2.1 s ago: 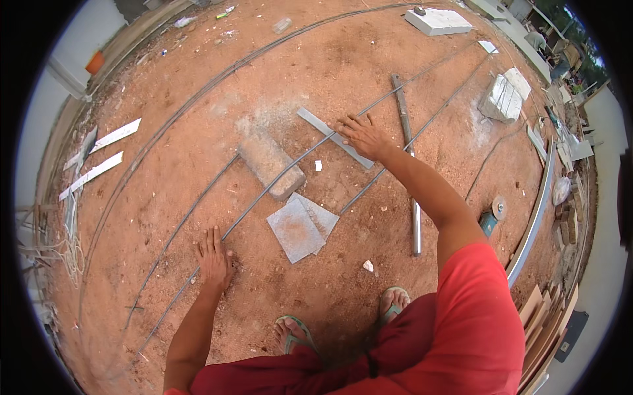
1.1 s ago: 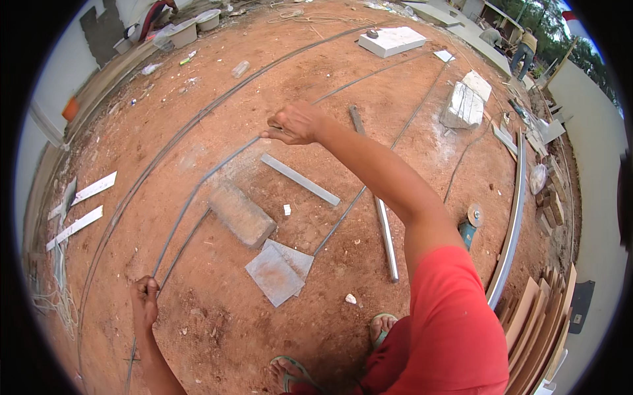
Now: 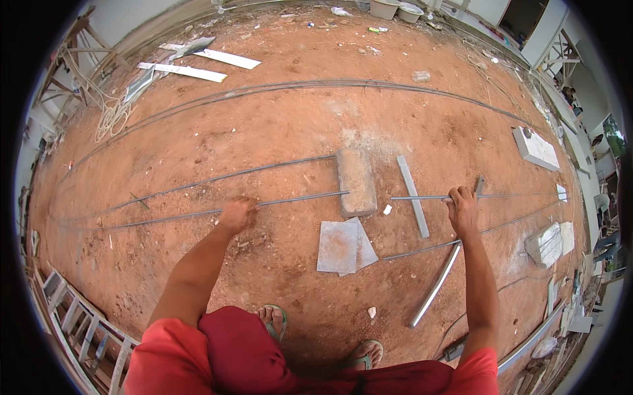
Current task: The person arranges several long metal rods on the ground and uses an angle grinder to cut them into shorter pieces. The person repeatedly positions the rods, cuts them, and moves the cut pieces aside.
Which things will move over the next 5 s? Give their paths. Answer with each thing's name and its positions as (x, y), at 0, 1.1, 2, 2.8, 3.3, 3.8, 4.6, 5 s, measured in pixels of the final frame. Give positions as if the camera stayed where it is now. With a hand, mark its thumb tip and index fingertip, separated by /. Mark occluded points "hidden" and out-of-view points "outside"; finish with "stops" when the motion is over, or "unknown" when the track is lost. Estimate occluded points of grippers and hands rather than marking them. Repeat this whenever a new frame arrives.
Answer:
long steel rod with bent end: (223, 210) (184, 257) (229, 261) stops
cut length of steel rod: (475, 196) (343, 202) (277, 192) (290, 128) stops
long thin steel rod: (232, 92) (232, 92) (232, 92) (232, 92) (232, 92) (232, 92) (318, 76) (311, 39)
long thin steel rod: (233, 97) (233, 97) (233, 97) (233, 97) (233, 97) (233, 97) (317, 80) (310, 43)
left hand: (256, 209)/(253, 206) (363, 211)/(344, 206) (160, 195)/(157, 201) (236, 188)/(240, 173) (271, 110)/(271, 105) (281, 97)/(284, 82) (267, 87)/(267, 85) (251, 45)/(250, 40)
right hand: (446, 200)/(452, 196) (274, 261)/(265, 236) (432, 190)/(437, 185) (308, 174)/(310, 160) (326, 168)/(336, 154) (326, 173)/(334, 160) (321, 171)/(328, 160) (321, 170)/(329, 156)

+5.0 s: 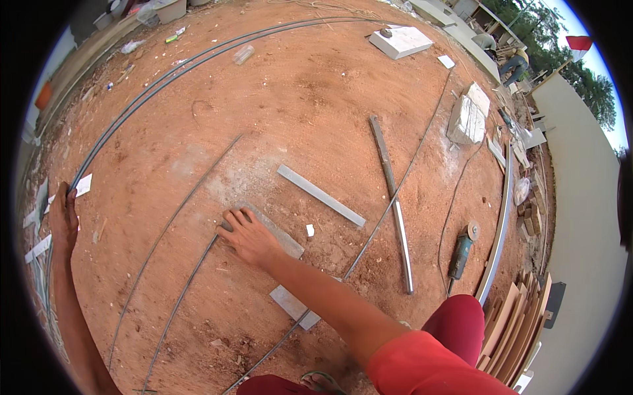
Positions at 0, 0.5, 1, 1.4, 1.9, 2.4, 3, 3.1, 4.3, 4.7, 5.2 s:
long thin steel rod: (107, 133) (152, 194) (248, 256) (240, 269) (249, 271) (250, 208) (246, 220) stops
long thin steel rod: (110, 136) (165, 214) (261, 269) (254, 283) (268, 290) (326, 269) stops
shorter straight steel rod: (404, 180) (404, 180) (404, 180) (404, 180) (404, 180) (404, 180) (404, 180) (404, 180) (416, 166) (403, 161) (405, 174)
left hand: (69, 192)/(65, 184) (99, 243)/(91, 230) (194, 284)/(188, 283) (200, 286)/(195, 286) (202, 279)/(198, 280) (154, 272)/(153, 283) (184, 270)/(175, 260) (186, 272)/(174, 260) (213, 280)/(203, 265) (344, 275)/(342, 256) (299, 251)/(284, 264)
right hand: (228, 248)/(222, 229) (264, 270)/(241, 256) (353, 300)/(338, 290) (376, 270)/(368, 259) (353, 174)/(352, 165) (336, 131)/(334, 127) (332, 152)/(333, 143) (338, 176)/(337, 164) (401, 166)/(404, 172) (364, 170)/(368, 177) (381, 159)/(369, 167)

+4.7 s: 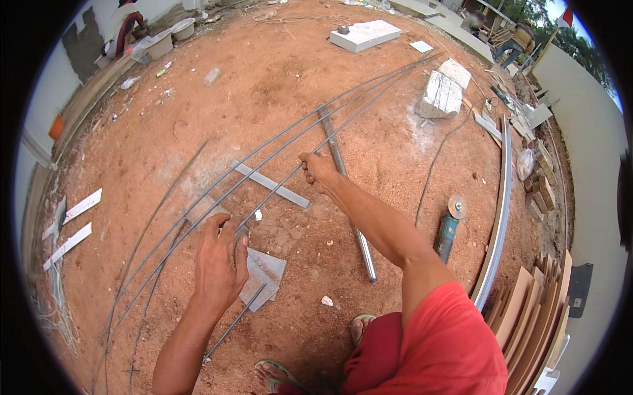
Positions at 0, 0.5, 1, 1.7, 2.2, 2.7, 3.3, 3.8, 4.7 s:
shorter straight steel rod: (331, 136) (324, 143) (308, 153) (282, 145) (282, 138) (287, 145) (295, 144) (343, 164) (343, 164)
left hand: (239, 238)/(236, 219) (226, 227)/(217, 241) (209, 242)/(199, 256) (207, 225)/(199, 243) (225, 209)/(217, 221) (238, 202)/(241, 187) (255, 204)/(258, 180) (184, 282)/(187, 275) (268, 121)/(295, 109)
right hand: (300, 154)/(304, 160) (310, 139)/(300, 149) (292, 161)/(286, 166) (290, 142)/(287, 146) (310, 131)/(305, 135) (323, 129)/(322, 130) (339, 125)/(340, 126) (338, 178)/(341, 180) outside

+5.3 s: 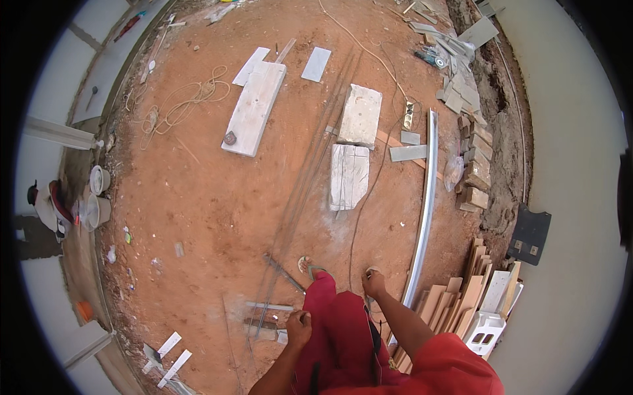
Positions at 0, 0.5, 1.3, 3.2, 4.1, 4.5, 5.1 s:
shorter straight steel rod: (309, 183) (309, 183) (343, 198) (319, 201) (320, 168) (320, 168) (344, 170)
left hand: (309, 315)/(308, 314) (377, 257)/(371, 255) (366, 228)/(362, 227) (343, 240)/(344, 235) (342, 222)/(339, 227) (332, 159)/(327, 165) (355, 105)/(352, 113)
right hand: (362, 275)/(365, 275) (325, 180)/(330, 174) (326, 167)/(331, 166) (308, 175)/(312, 174) (317, 187)/(317, 184) (334, 121)/(334, 125) (349, 74)/(352, 76)

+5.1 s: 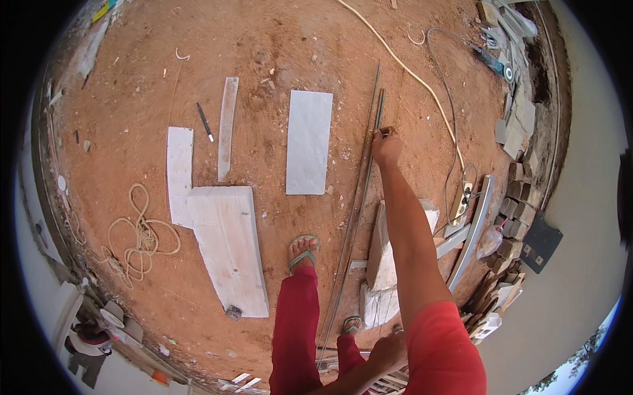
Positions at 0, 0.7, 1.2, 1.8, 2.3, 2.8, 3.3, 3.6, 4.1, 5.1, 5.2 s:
long thin steel rod: (331, 326) (331, 326) (331, 326) (331, 326) (331, 326) (331, 326) (331, 326) (331, 326) (331, 326) (287, 320) (288, 320)
shorter straight steel rod: (360, 212) (317, 345) stops
small white chalk piece: hidden hidden hidden hidden hidden hidden (359, 362) (359, 362) (361, 351) (331, 381) (331, 379)
left hand: (408, 345)/(402, 343) (389, 348)/(380, 342) (329, 363)/(326, 362) (381, 356)/(374, 345) outside outside outside outside (319, 364)/(312, 365) (309, 354)/(306, 353) (311, 357)/(307, 356)
right hand: (377, 133)/(381, 133) (346, 197)/(349, 193) (366, 355)/(367, 353) (258, 393)/(255, 387) (303, 394)/(303, 393) outside/(364, 394) (366, 394)/(367, 392) (365, 369)/(365, 367) (362, 353)/(358, 349) (328, 382)/(327, 380) (331, 379)/(329, 377)

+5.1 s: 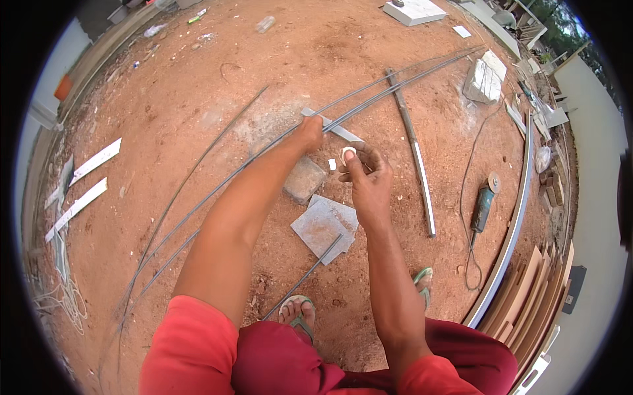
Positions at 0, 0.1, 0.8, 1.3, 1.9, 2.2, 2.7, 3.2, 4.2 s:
long thin steel rod: (282, 155) (283, 158) (288, 178) (282, 188) (282, 190) (281, 191) (270, 200) (254, 202) (269, 201)
shorter straight steel rod: (396, 87) (396, 87) (396, 87) (396, 87) (396, 87) (396, 87) (396, 87) (381, 105) (410, 140)
small white chalk piece: (348, 154) (341, 169) (249, 197) (237, 191) (236, 193) (231, 186) (275, 258) (287, 258) (287, 258)
left hand: (317, 137)/(315, 131) (321, 134)/(319, 126) (221, 216)/(219, 210) (224, 214)/(222, 208) (224, 215)/(223, 209) (224, 215)/(223, 209) (213, 223)/(211, 219) (209, 226)/(207, 226) (243, 209)/(237, 218)
right hand: (341, 146)/(345, 139) (340, 166)/(341, 160) (254, 202)/(253, 191) (241, 189)/(236, 184) (239, 193)/(233, 189) (233, 187)/(230, 181) (280, 261)/(270, 254) (264, 178)/(268, 189) (338, 218)/(345, 226)

